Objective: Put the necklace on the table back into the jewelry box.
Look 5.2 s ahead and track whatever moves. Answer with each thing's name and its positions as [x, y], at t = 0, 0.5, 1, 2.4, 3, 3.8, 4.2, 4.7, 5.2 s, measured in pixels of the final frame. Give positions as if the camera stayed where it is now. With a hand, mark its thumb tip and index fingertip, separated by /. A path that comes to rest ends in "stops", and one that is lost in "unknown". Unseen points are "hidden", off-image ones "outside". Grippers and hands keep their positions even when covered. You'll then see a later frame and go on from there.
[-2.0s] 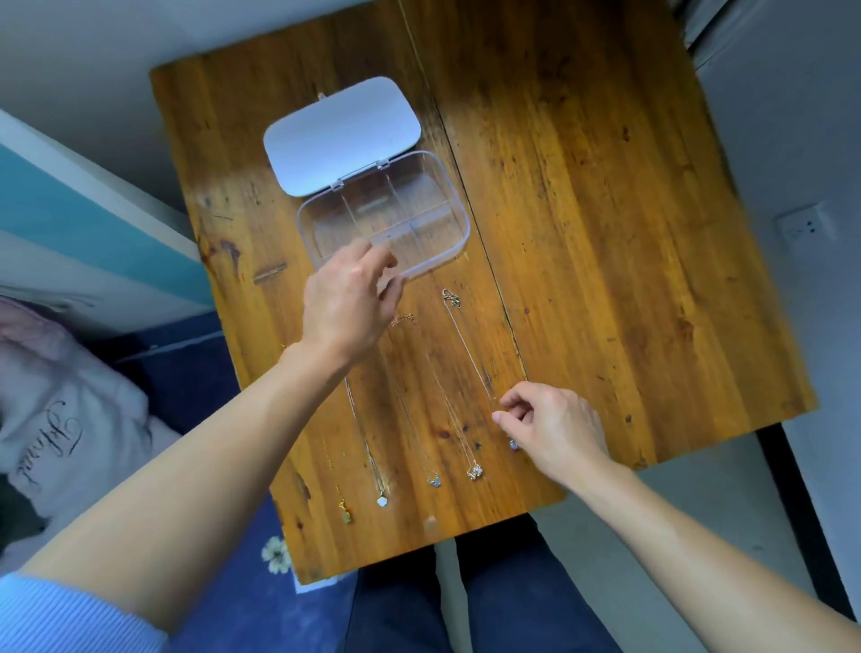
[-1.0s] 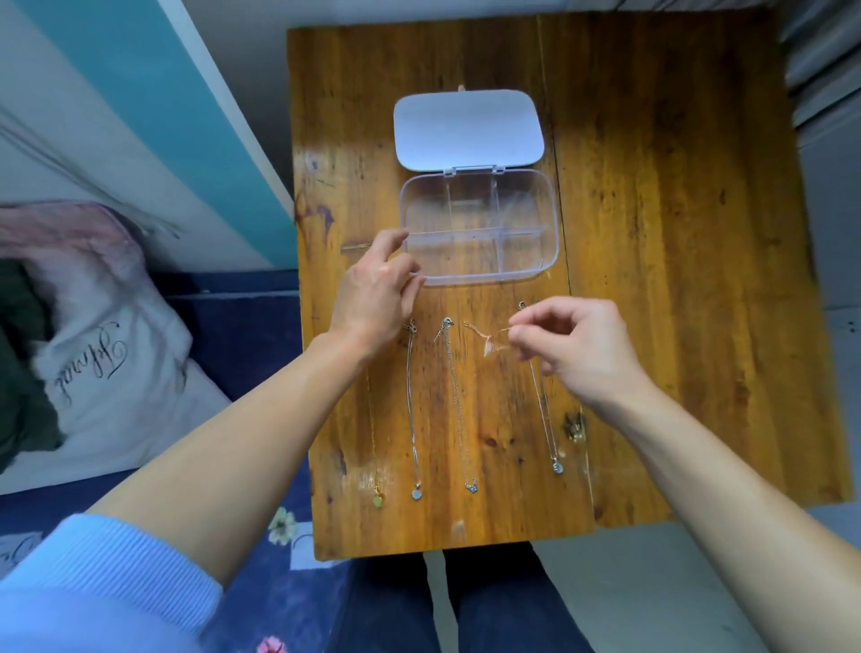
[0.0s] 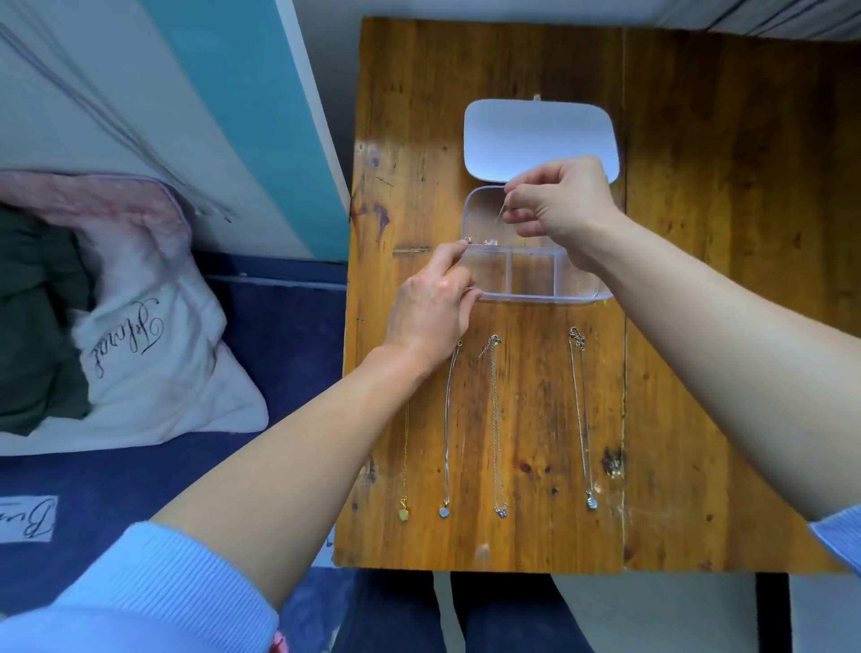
fine silver necklace with small pendant: [496, 424] [496, 424] [492, 423] [491, 285] hidden hidden hidden hidden hidden
silver necklace with gem pendant: [581, 417] [581, 417] [581, 417] [581, 417] [582, 415] [633, 277] [604, 200] [602, 269] [591, 223]
left hand: [476, 289]/[464, 292] [484, 298]/[469, 298] [486, 412]/[487, 407] [490, 274]/[491, 278] [519, 298]/[501, 296] [500, 296]/[499, 305] [499, 296]/[500, 304] [493, 299]/[498, 306] [500, 293]/[498, 304]
right hand: [513, 200]/[507, 200] [533, 224]/[532, 218] [610, 269]/[623, 247] [616, 276]/[618, 265] [574, 398]/[598, 403] [655, 248]/[662, 236] [634, 202]/[625, 200] [623, 277]/[616, 280] [638, 178]/[626, 170]

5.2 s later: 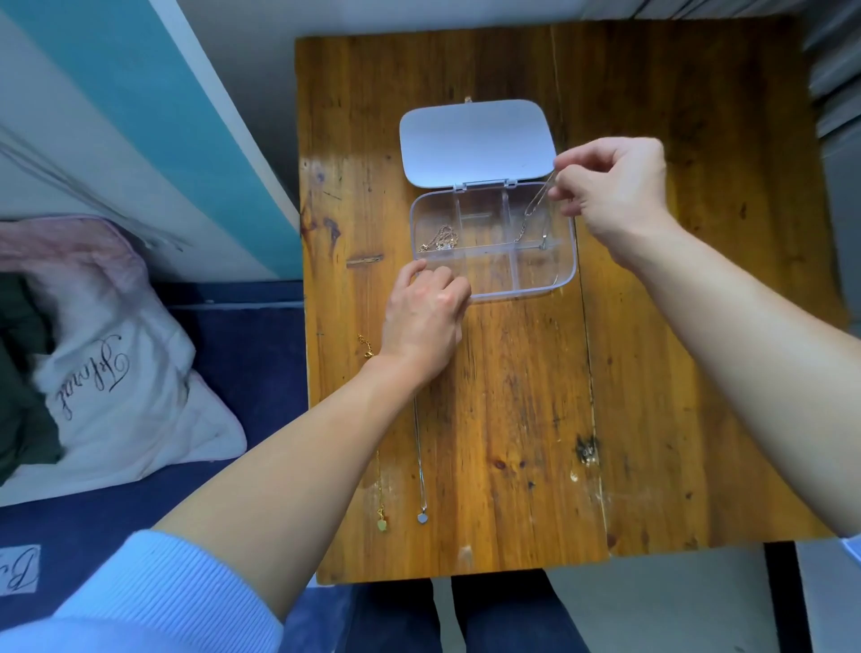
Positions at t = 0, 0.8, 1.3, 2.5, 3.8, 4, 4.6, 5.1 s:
gold pendant necklace: [378, 464] [378, 464] [369, 434] [493, 262] [487, 283] stops
silver necklace with heart pendant: [417, 442] [417, 442] [417, 442] [417, 442] [417, 442] [411, 430] [529, 406] [781, 371]
left hand: [452, 294]/[452, 304] [380, 349]/[361, 369] [380, 431]/[373, 442] [501, 242]/[502, 239] [418, 344]/[407, 344] [411, 338]/[403, 344] [471, 326]/[467, 319] [684, 299]/[706, 302]
right hand: [569, 167]/[557, 160] [558, 236]/[557, 215] [553, 269]/[566, 256] [551, 270]/[562, 257] [408, 506]/[427, 497] [409, 513]/[419, 518] [575, 473]/[572, 472] [820, 432]/[834, 434]

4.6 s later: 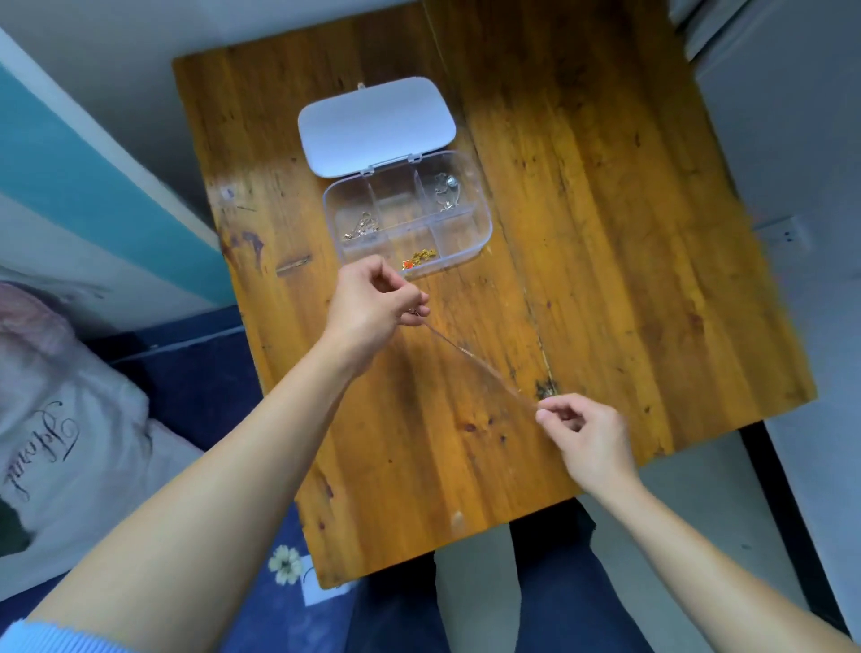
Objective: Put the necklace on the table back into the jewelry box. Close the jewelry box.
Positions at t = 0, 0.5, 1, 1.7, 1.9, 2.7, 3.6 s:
silver necklace with heart pendant: [478, 361] [686, 276] [733, 259] [735, 221] stops
clear jewelry box with white hinged lid: [397, 187] [397, 187] [397, 187] [397, 187] [397, 187] [399, 177] [409, 216]
left hand: [407, 300]/[399, 293] [598, 229]/[619, 228] [713, 175]/[720, 182] [596, 118]/[587, 123] [428, 146]/[425, 151] [331, 234]/[335, 238] [353, 253]/[322, 251]
right hand: [541, 415]/[537, 414] [743, 321]/[753, 319] [742, 334]/[750, 338] [698, 242]/[698, 244] [573, 194]/[571, 196] [450, 90]/[450, 77] [482, 218]/[484, 200]

